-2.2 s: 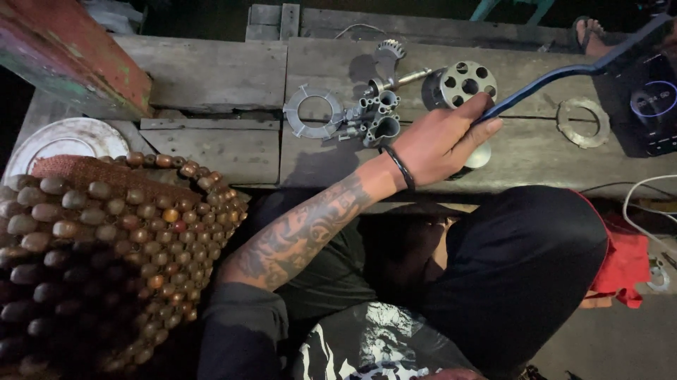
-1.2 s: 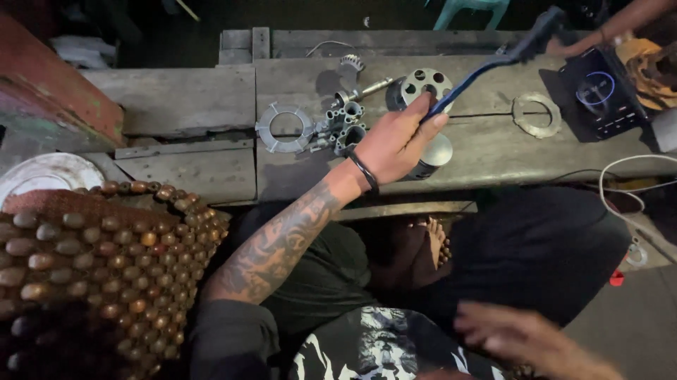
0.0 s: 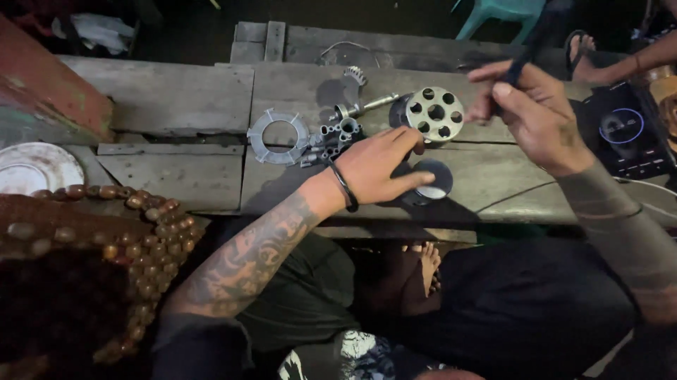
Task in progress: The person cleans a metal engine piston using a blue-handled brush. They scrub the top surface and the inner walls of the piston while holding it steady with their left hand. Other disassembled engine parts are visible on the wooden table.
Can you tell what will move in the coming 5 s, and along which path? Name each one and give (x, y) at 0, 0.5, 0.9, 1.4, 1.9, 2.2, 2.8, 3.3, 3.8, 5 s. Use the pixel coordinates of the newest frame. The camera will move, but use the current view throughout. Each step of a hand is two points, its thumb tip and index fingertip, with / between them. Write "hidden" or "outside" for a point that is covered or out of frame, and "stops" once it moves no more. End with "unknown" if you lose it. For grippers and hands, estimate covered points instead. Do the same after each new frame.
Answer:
blue-handled brush: (518, 65) (461, 148) (464, 144) (471, 116) (596, 48) (601, 43) (499, 100) (464, 151) (471, 138) (457, 145)
left hand: (428, 175)/(420, 148) (413, 199)/(417, 144) (411, 196)/(415, 147) (402, 181)/(413, 125) (394, 137)/(390, 83) (396, 115)/(388, 73) (424, 180)/(426, 114) (419, 201)/(425, 129) (422, 200)/(424, 144) (415, 197)/(421, 139)
right hand: (496, 92)/(474, 73) (458, 148)/(466, 141) (450, 152)/(461, 145) (485, 107)/(477, 120) (542, 69)/(555, 50) (557, 54)/(565, 41) (515, 105)/(471, 102) (461, 155)/(470, 150) (464, 149)/(480, 135) (451, 156)/(468, 139)

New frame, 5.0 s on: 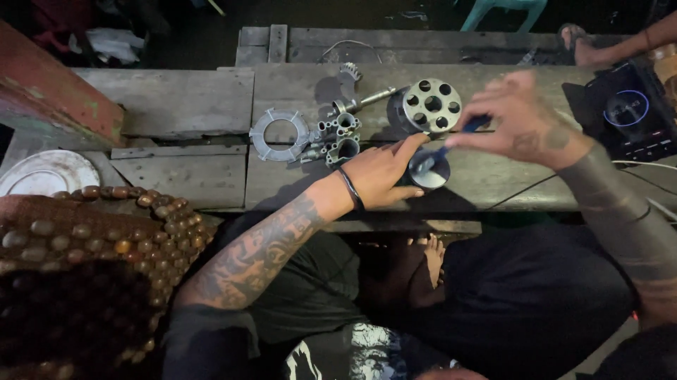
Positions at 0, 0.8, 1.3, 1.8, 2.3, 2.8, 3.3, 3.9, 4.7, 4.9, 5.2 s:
blue-handled brush: (457, 137) (460, 133) (465, 132) (462, 137) (465, 138) (466, 134) (465, 125) stops

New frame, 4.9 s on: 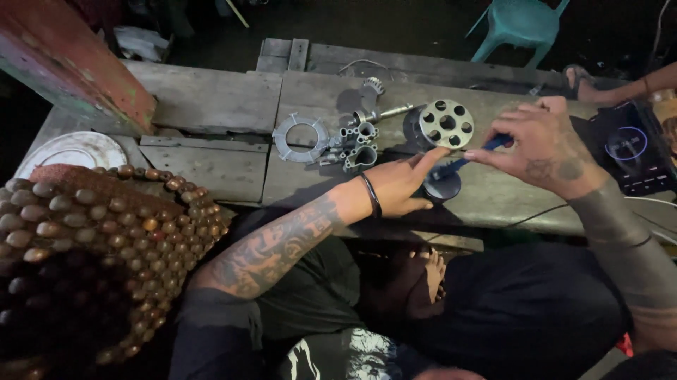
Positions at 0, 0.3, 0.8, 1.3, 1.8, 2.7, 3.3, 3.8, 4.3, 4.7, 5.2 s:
blue-handled brush: (484, 148) (481, 149) (487, 149) (484, 150) (483, 145) (480, 158) (485, 149) (532, 82) (606, 63) (639, 73) (614, 86)
left hand: (423, 203)/(442, 145) (424, 206)/(442, 143) (423, 207)/(441, 145) (424, 209)/(439, 147) (425, 208)/(440, 147) (426, 208)/(440, 150) (424, 206)/(441, 145) (383, 140)/(390, 57) (272, 109)/(174, 27) (273, 112)/(185, 31) (292, 118)/(194, 33)
right hand: (466, 166)/(490, 152) (463, 167)/(485, 152) (468, 166)/(497, 155) (464, 171)/(487, 159) (465, 166)/(489, 152) (466, 166)/(488, 156) (470, 157)/(498, 148) (506, 114)/(522, 99) (583, 85)/(607, 44) (619, 92)/(641, 38) (570, 116)/(602, 53)

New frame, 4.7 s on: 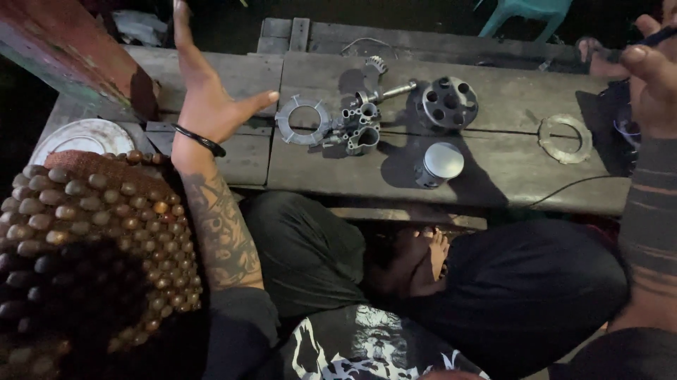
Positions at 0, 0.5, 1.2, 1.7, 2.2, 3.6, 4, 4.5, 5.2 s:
blue-handled brush: (654, 39) (626, 53) (516, 98) (499, 120) (494, 120) (498, 121) (479, 141) (486, 133) (488, 131)
left hand: (275, 95)/(183, 13) (295, 101)/(193, 15) outside/(350, 375) (425, 164)/(440, 107) (427, 184)/(438, 118) (424, 188)/(438, 127) (433, 191)/(436, 125) (432, 187)/(434, 125) (437, 188)/(432, 127)
right hand: (631, 61)/outside (579, 87)/(614, 18) (505, 134)/(516, 111) (484, 129)/(506, 126) (475, 136)/(501, 123) (476, 140)/(505, 124) (464, 153)/(491, 139) (467, 148)/(499, 131) (472, 144)/(506, 132)

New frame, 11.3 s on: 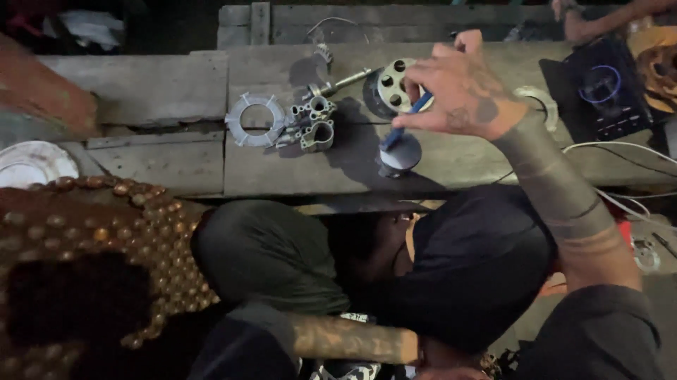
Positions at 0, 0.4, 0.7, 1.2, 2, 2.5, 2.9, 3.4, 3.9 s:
blue-handled brush: (415, 109) (415, 120) (414, 125) (422, 127) (426, 121) (426, 112) (422, 124) stops
right hand: (394, 128)/(420, 102) (396, 136)/(421, 115) (393, 144)/(420, 121) (400, 141)/(428, 123) (405, 138)/(431, 119) (402, 132)/(431, 113) (401, 147)/(426, 126) stops

